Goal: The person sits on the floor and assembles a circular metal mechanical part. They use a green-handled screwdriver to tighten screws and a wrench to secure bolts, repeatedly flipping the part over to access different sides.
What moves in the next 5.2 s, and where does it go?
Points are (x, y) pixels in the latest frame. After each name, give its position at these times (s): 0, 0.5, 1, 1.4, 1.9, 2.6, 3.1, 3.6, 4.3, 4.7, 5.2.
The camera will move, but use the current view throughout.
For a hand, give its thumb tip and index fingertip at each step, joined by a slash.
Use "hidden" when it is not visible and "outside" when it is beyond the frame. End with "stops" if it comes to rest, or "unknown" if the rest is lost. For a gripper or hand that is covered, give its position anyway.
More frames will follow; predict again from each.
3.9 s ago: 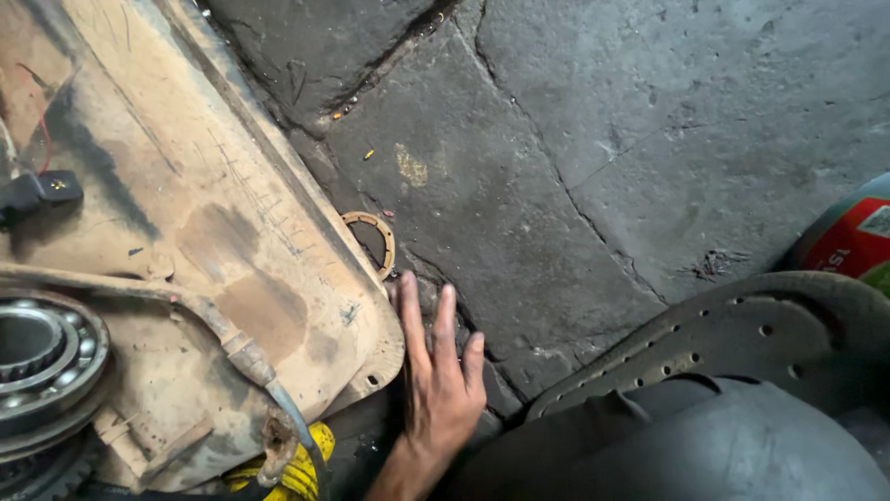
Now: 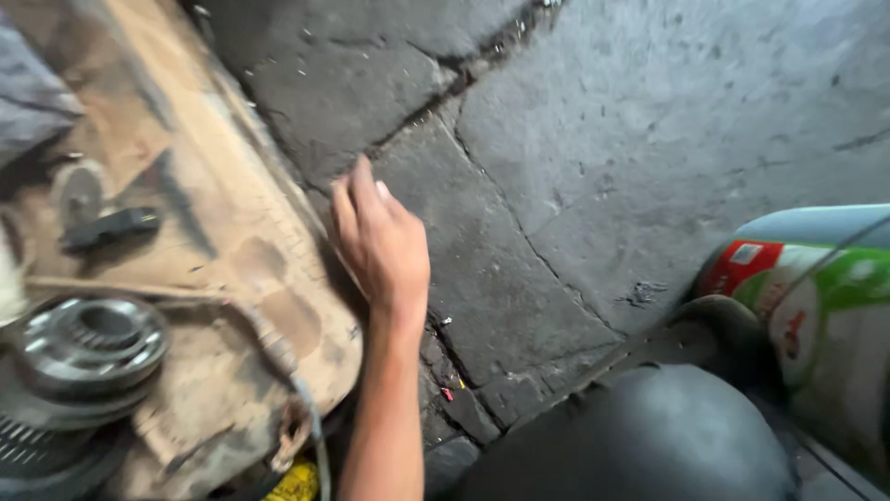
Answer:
left hand: (384, 201)/(372, 178) (360, 172)/(360, 177) (353, 186)/(337, 188) (490, 194)/(494, 168) outside outside unknown

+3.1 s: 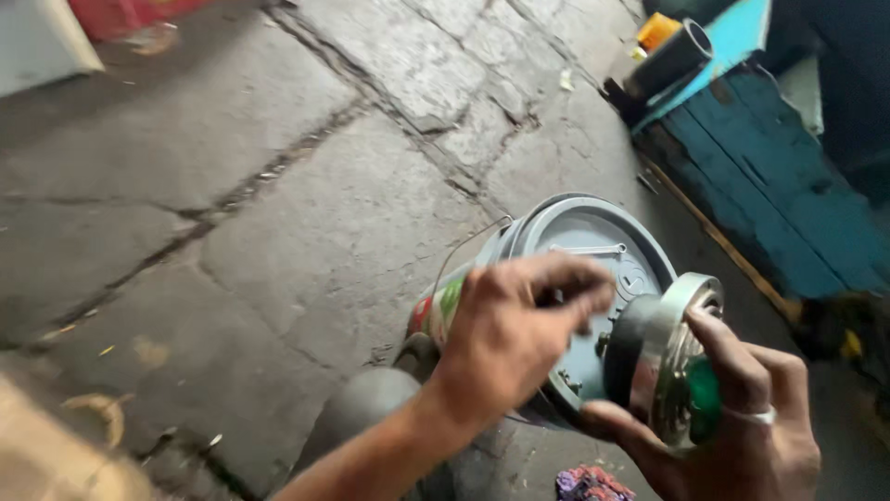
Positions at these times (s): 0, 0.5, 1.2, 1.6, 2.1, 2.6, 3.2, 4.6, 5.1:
round metal horn with chrome grille: (662, 362) (684, 304) (731, 285) (747, 298) (767, 306) (774, 317) (701, 308) (681, 312) (673, 312)
green-handled screwdriver: (702, 397) (802, 312) (858, 256) (865, 271) (847, 272) (853, 275) (745, 309) (718, 332) (743, 338)
left hand: (605, 293)/(607, 277) (557, 267)/(561, 246) (566, 262)/(583, 254) (590, 282)/(592, 285) (589, 340)/(601, 333) (594, 311)/(591, 307) (607, 341)/(605, 331) (618, 295)/(614, 294) (627, 285)/(630, 272)
right hand: (617, 391)/(722, 314) (709, 327)/(712, 260) (760, 279)/(731, 232) (778, 294)/(757, 230) (774, 299)/(770, 240) (785, 312)/(776, 252) (706, 337)/(718, 284) (681, 356)/(708, 297) (684, 353)/(709, 279)

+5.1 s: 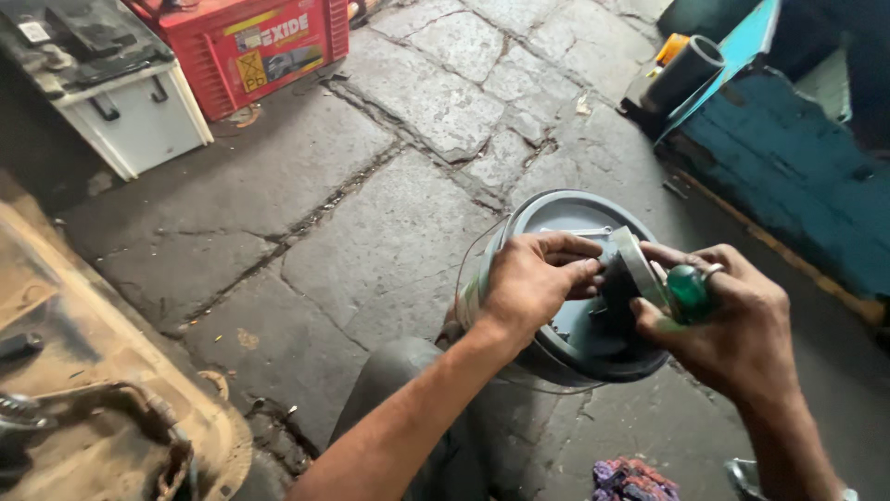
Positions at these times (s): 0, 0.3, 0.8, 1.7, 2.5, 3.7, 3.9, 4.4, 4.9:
round metal horn with chrome grille: (627, 276) (625, 278) (630, 279) (633, 276) (633, 275) (653, 310) stops
green-handled screwdriver: (686, 292) (687, 294) (687, 297) (689, 294) (684, 302) (828, 320) (791, 282) (767, 275) (768, 264)
left hand: (595, 260)/(600, 251) (608, 257)/(604, 248) (614, 248)/(611, 245) (620, 255)/(616, 249) (618, 258)/(616, 253) (653, 287)/(614, 259) (650, 289)/(633, 246) stops
right hand: (640, 309)/(653, 245) (640, 312)/(655, 252) (640, 313)/(653, 251) (641, 313)/(660, 267) (641, 316)/(660, 259) (821, 308)/outside (806, 267)/outside (774, 255)/outside (811, 269)/(888, 226)

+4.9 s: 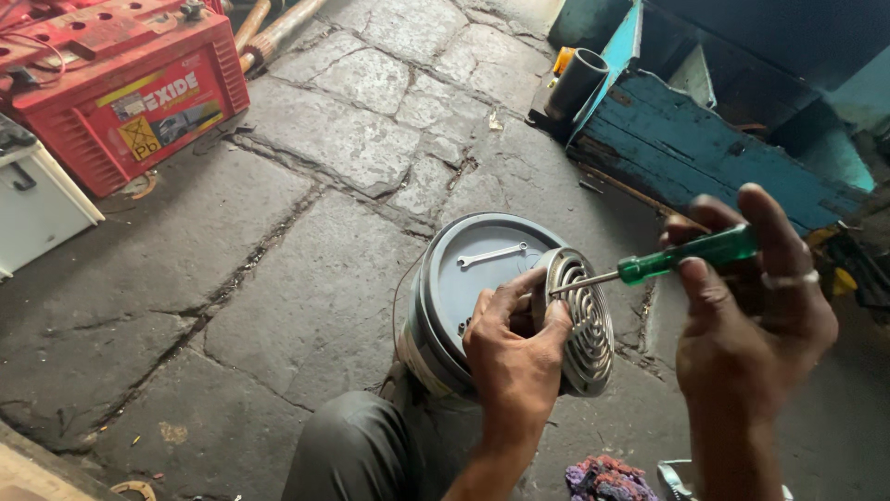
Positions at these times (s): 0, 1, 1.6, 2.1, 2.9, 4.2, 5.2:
green-handled screwdriver: (654, 266) (647, 271) (648, 271) (650, 282) (660, 284) (659, 295) (644, 336)
left hand: (560, 304)/(542, 270) (553, 303)/(538, 273) (553, 306)/(537, 275) (555, 308)/(537, 275) (562, 308)/(536, 301) (563, 320)/(536, 314) (579, 330)/(536, 317)
right hand: (689, 265)/(739, 214) (700, 259)/(737, 193) (731, 254)/(757, 204) (706, 261)/(749, 208) (716, 270)/(746, 221) (710, 288)/(734, 231) (672, 365)/(637, 310)

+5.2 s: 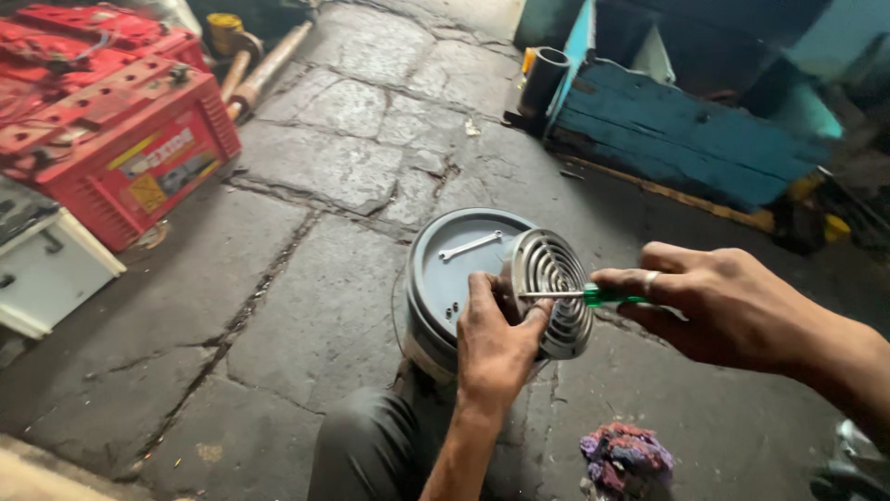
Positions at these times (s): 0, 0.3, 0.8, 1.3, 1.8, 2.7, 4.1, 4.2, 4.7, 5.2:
round metal horn with chrome grille: (547, 294) (543, 294) (539, 288) (540, 283) (536, 283) (533, 281) (546, 280) (547, 275) (548, 281) (542, 298)
green-handled screwdriver: (598, 295) (587, 315) (579, 318) (579, 333) (576, 317) (567, 338) (570, 288) (576, 264) (575, 259) (595, 283)
left hand: (544, 299)/(507, 294) (542, 291)/(509, 301) (540, 297)/(508, 299) (537, 291)/(503, 305) (536, 292)/(502, 306) (535, 292)/(508, 304) (495, 315)/(509, 309) (498, 314)/(509, 313) (466, 323)/(499, 330) (473, 307)/(478, 300)
right hand: (625, 316)/(589, 273) (628, 332)/(580, 289) (599, 342)/(594, 316) (596, 357)/(628, 345) (579, 337)/(600, 313) (621, 377)/(563, 328) (549, 302)/(550, 257) (553, 283)/(551, 252) (556, 281)/(539, 258) (572, 310)/(561, 291)

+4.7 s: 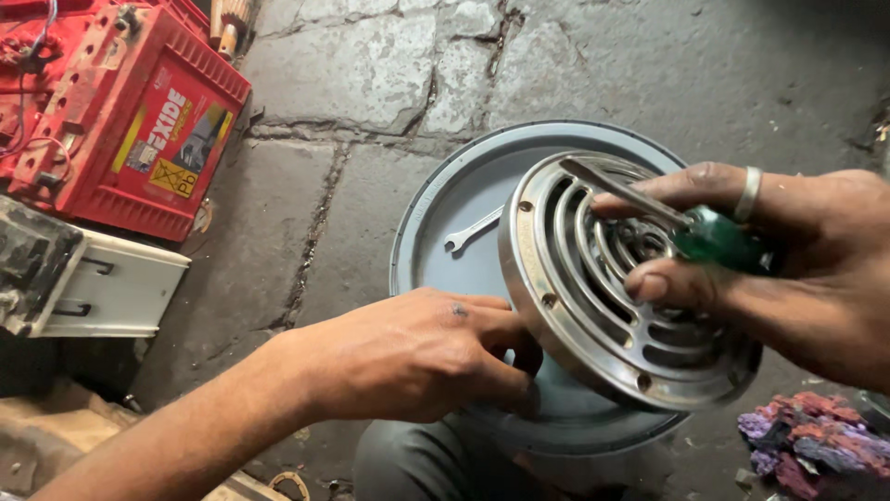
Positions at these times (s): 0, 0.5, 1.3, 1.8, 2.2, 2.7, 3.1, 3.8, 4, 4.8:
round metal horn with chrome grille: (626, 281) (626, 282) (561, 228) (562, 223) (560, 226) (564, 228) (561, 222) (547, 219) stops
green-handled screwdriver: (693, 227) (747, 246) (527, 430) (545, 414) (529, 419) (531, 432) (544, 416) (538, 395) (538, 393) (545, 393)
small metal screw: hidden hidden (412, 291) (364, 310) (383, 343) (377, 346) (382, 315) (415, 231) (423, 240) (421, 256)
left hand: (463, 395)/(522, 409) (468, 373)/(477, 358) (399, 300)/(400, 283) (360, 325)/(364, 310) (379, 358)/(381, 344) (369, 362)/(379, 343) (370, 342)/(381, 309) (414, 241)/(420, 218) (414, 243)/(417, 217) (412, 254)/(419, 237)
right hand: (644, 285)/(608, 226) (688, 311)/(667, 261) (586, 412)/(517, 381) (580, 423)/(517, 378) (565, 420)/(501, 382) (571, 426)/(506, 392) (573, 420)/(507, 387) (561, 420)/(509, 392) (560, 418)/(510, 390) (571, 416)/(518, 390)

